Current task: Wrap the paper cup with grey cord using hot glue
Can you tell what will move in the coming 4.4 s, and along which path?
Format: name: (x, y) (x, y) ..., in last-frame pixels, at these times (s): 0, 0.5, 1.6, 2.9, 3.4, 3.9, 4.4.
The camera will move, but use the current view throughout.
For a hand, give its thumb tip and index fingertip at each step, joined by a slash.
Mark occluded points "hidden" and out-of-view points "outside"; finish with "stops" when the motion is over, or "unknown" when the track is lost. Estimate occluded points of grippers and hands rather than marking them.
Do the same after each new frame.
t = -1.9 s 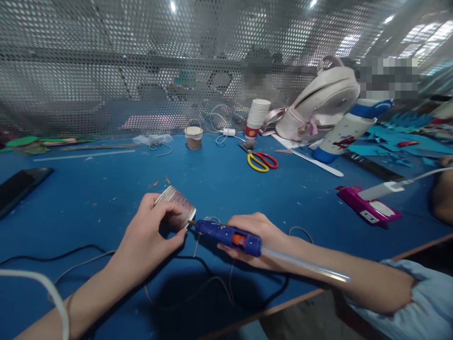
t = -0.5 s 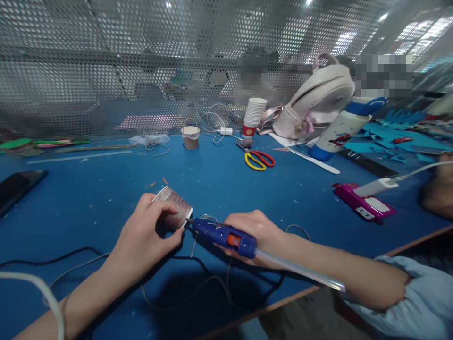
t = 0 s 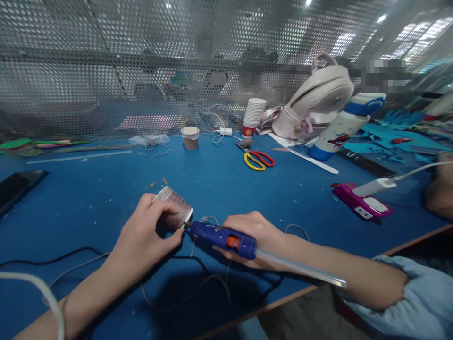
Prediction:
cord-wrapped paper cup: (173, 207) (173, 207) (175, 207) (157, 198) stops
blue hot glue gun: (224, 239) (224, 236) (224, 243) (209, 212) (204, 216) stops
left hand: (178, 223)/(176, 215) (179, 224)/(177, 215) (179, 225)/(178, 217) (163, 211)/(160, 201) (165, 210)/(161, 201) stops
right hand: (221, 249)/(221, 244) (216, 245)/(225, 243) (223, 250)/(227, 248) (206, 222)/(211, 220) (206, 224)/(208, 221) stops

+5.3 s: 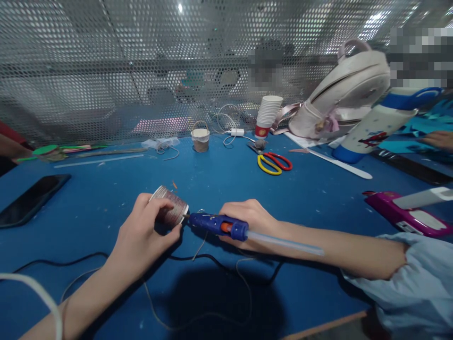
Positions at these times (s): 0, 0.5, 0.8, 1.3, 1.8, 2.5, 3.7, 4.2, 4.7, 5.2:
cord-wrapped paper cup: (170, 206) (171, 206) (174, 211) (174, 213) (171, 213) (179, 224) stops
blue hot glue gun: (218, 226) (227, 197) (226, 180) stops
left hand: (177, 220)/(173, 208) (176, 220)/(172, 201) (176, 224)/(174, 199) (177, 225)/(174, 191) (177, 227)/(173, 191) (185, 237)/(180, 202) (184, 239)/(184, 206) stops
right hand: (219, 235)/(222, 230) (220, 211)/(227, 213) (222, 188)/(224, 190) (247, 204)/(258, 201) (199, 247)/(193, 245) (208, 239)/(201, 239) (196, 240)/(194, 239) (196, 241)/(194, 240) (197, 241)/(195, 240) (199, 244)/(195, 243)

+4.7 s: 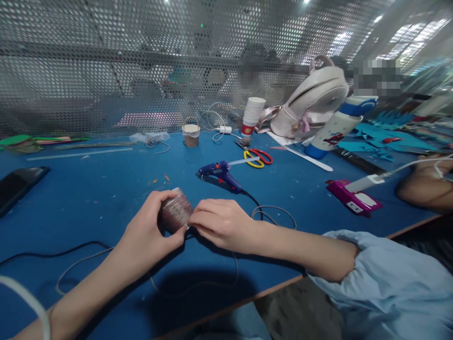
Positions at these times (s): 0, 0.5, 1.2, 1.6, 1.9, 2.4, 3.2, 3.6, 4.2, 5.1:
cord-wrapped paper cup: (176, 211) (176, 210) (176, 210) (176, 210) (176, 211) (173, 207) (166, 195) (167, 196) (165, 194) (180, 205)
blue hot glue gun: (219, 174) (219, 174) (219, 174) (219, 174) (219, 174) (219, 174) (219, 174) (216, 172) (225, 197) (219, 193)
grey cord: (236, 266) (236, 266) (236, 265) (236, 266) (236, 265) (207, 284) (238, 263) stops
left hand: (182, 221)/(178, 197) (181, 221)/(177, 196) (181, 221)/(177, 197) (181, 221)/(177, 197) (178, 220)/(177, 198) (180, 219)/(168, 188) (180, 209)/(160, 186) (182, 209)/(162, 189) (179, 204)/(158, 191) (196, 210)/(178, 202)
right hand: (193, 224)/(190, 224) (195, 226)/(189, 228) (196, 224)/(190, 227) (201, 215)/(192, 218) (202, 214)/(193, 215) (201, 263)/(204, 265) (223, 197)/(227, 203) (220, 182)/(222, 177) (218, 205)/(225, 203) (204, 214)/(210, 203)

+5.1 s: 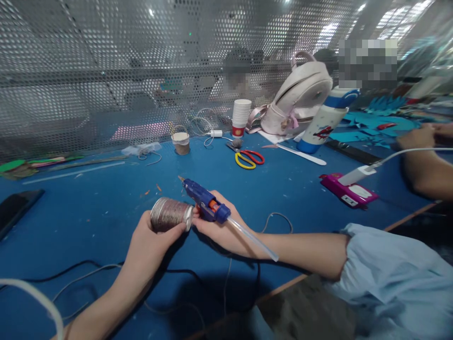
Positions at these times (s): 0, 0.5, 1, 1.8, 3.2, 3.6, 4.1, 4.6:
cord-wrapped paper cup: (171, 215) (160, 208) (154, 203) (158, 203) stops
blue hot glue gun: (206, 200) (202, 233) (215, 221) (212, 222) (214, 224) (216, 219) (217, 219) (219, 217)
left hand: (186, 219)/(170, 212) (175, 212)/(161, 206) (169, 212)/(149, 205) (172, 213)/(153, 207) (172, 216)/(154, 206) (172, 216)/(154, 206) stops
right hand: (193, 222)/(199, 211) (193, 249)/(195, 234) (207, 230)/(213, 228) (209, 234)/(214, 232) (211, 235)/(217, 233) (211, 229)/(218, 230) (211, 229)/(219, 229) (212, 225)/(222, 228)

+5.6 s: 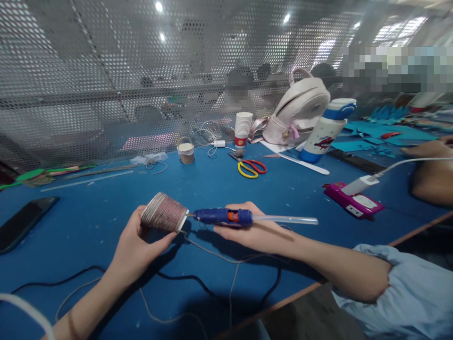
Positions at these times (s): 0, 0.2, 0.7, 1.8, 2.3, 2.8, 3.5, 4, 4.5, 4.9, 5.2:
cord-wrapped paper cup: (164, 212) (164, 213) (164, 212) (168, 219) (170, 222) (173, 224) (170, 219) (171, 223) (175, 232) stops
blue hot glue gun: (224, 217) (224, 220) (223, 217) (221, 199) stops
grey cord: (233, 283) (233, 283) (233, 283) (233, 283) (230, 291) stops
left hand: (176, 228)/(161, 211) (177, 227)/(161, 210) (177, 227)/(161, 210) (175, 222)/(165, 222) (175, 224)/(165, 225) (178, 228)/(169, 229) (174, 233)/(164, 232) (176, 230)/(167, 230) (182, 231)/(176, 231) (181, 233)/(174, 233) (180, 234)/(171, 234)
right hand: (214, 229)/(227, 232) (214, 232)/(226, 234) (214, 230)/(226, 232) (204, 240)/(209, 237) (189, 237)/(194, 235) (191, 234)/(194, 235) (185, 240)/(192, 240) (193, 237)/(195, 242) (194, 236)/(194, 241) (198, 235)/(197, 238) (198, 234)/(199, 238)

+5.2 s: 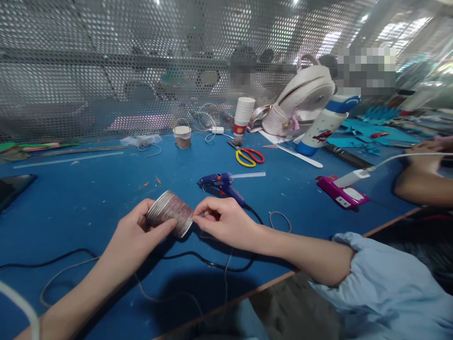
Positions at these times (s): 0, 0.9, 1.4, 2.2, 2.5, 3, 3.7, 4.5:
left hand: (177, 218)/(167, 218) (178, 220)/(168, 221) (176, 221)/(167, 221) (176, 223)/(164, 223) (174, 224)/(164, 223) (174, 225)/(166, 221) (168, 218)/(163, 221) (181, 224)/(173, 198)
right hand: (195, 219)/(195, 223) (196, 219)/(197, 223) (197, 216)/(198, 221) (198, 216)/(200, 222) (198, 216)/(200, 222) (197, 217)/(201, 222) (198, 224)/(193, 214) (197, 220)/(191, 211)

